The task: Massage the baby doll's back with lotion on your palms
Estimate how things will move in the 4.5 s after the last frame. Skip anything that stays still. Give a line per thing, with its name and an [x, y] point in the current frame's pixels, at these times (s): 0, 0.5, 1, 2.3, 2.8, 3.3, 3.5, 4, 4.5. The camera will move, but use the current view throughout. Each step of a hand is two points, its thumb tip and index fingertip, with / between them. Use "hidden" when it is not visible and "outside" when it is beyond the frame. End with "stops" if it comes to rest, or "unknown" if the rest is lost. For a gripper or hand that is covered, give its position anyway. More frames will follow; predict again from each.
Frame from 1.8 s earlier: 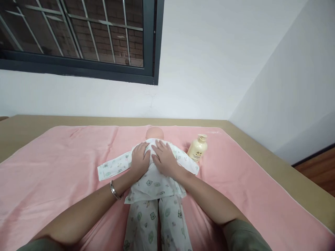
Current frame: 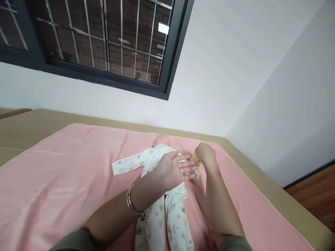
left hand: [179, 151]/[189, 155] [176, 149]/[190, 147] [200, 175]/[210, 171] [208, 182]/[210, 158] unknown
right hand: [200, 149]/[199, 150] [167, 159]/[170, 139] [203, 163]/[205, 140] [222, 162]/[215, 139] unknown

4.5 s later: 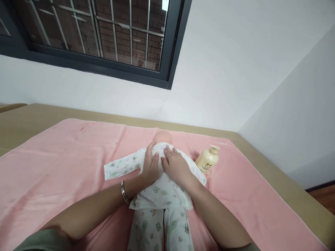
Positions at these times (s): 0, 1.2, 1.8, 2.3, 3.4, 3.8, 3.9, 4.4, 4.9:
left hand: [156, 152]/[154, 141] [158, 155]/[157, 144] [161, 159]/[163, 153] [162, 156]/[162, 148] [159, 153]/[160, 148] [159, 151]/[159, 147] [159, 152]/[159, 148] [161, 155]/[160, 149] [161, 156]/[161, 147]
right hand: [161, 158]/[161, 149] [171, 153]/[172, 159] [169, 150]/[170, 151] [168, 149]/[169, 148] [167, 152]/[167, 147] [167, 155]/[167, 149] [167, 156]/[166, 151] [166, 156]/[168, 149] [167, 152]/[169, 147]

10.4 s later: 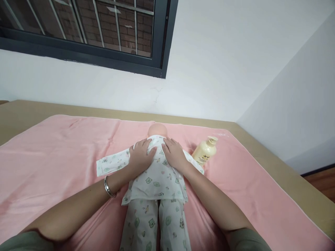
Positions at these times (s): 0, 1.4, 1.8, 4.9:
baby doll in white patterned pajamas: [156, 169] [155, 168] [155, 168] [138, 189]
left hand: [154, 147]/[152, 140] [147, 145]/[146, 136] [146, 145]/[146, 137] unknown
right hand: [164, 143]/[163, 139] [154, 152]/[154, 140] [154, 155]/[153, 141] [147, 160]/[153, 144]

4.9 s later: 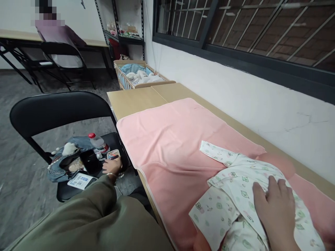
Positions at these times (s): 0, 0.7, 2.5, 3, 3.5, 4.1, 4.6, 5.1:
baby doll in white patterned pajamas: [259, 199] [310, 201] [310, 201] [310, 201] [310, 201] [261, 200] stops
right hand: [257, 182]/[268, 175] outside [330, 202]/outside [309, 208]/outside [248, 204]/[261, 190] [279, 185]/[278, 171] [261, 187]/[260, 171] [264, 186]/[267, 171]

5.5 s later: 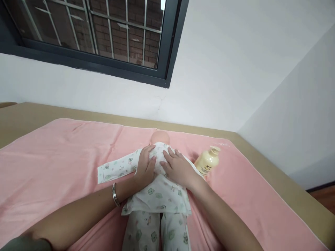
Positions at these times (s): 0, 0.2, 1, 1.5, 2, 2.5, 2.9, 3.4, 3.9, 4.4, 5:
left hand: [154, 155]/[154, 146] [154, 156]/[155, 146] [159, 155]/[158, 150] [157, 153]/[156, 155] [157, 155]/[159, 151] [158, 159]/[159, 150] [155, 150]/[155, 148] [156, 155]/[157, 154] [158, 155]/[158, 149] stops
right hand: [162, 162]/[162, 152] [161, 160]/[162, 148] [165, 161]/[169, 151] [162, 164]/[165, 152] [164, 162]/[163, 153] [166, 153]/[166, 146] [163, 163]/[163, 152] [164, 161]/[164, 155] [167, 158]/[168, 156] [167, 159]/[170, 156] [170, 157]/[172, 159]

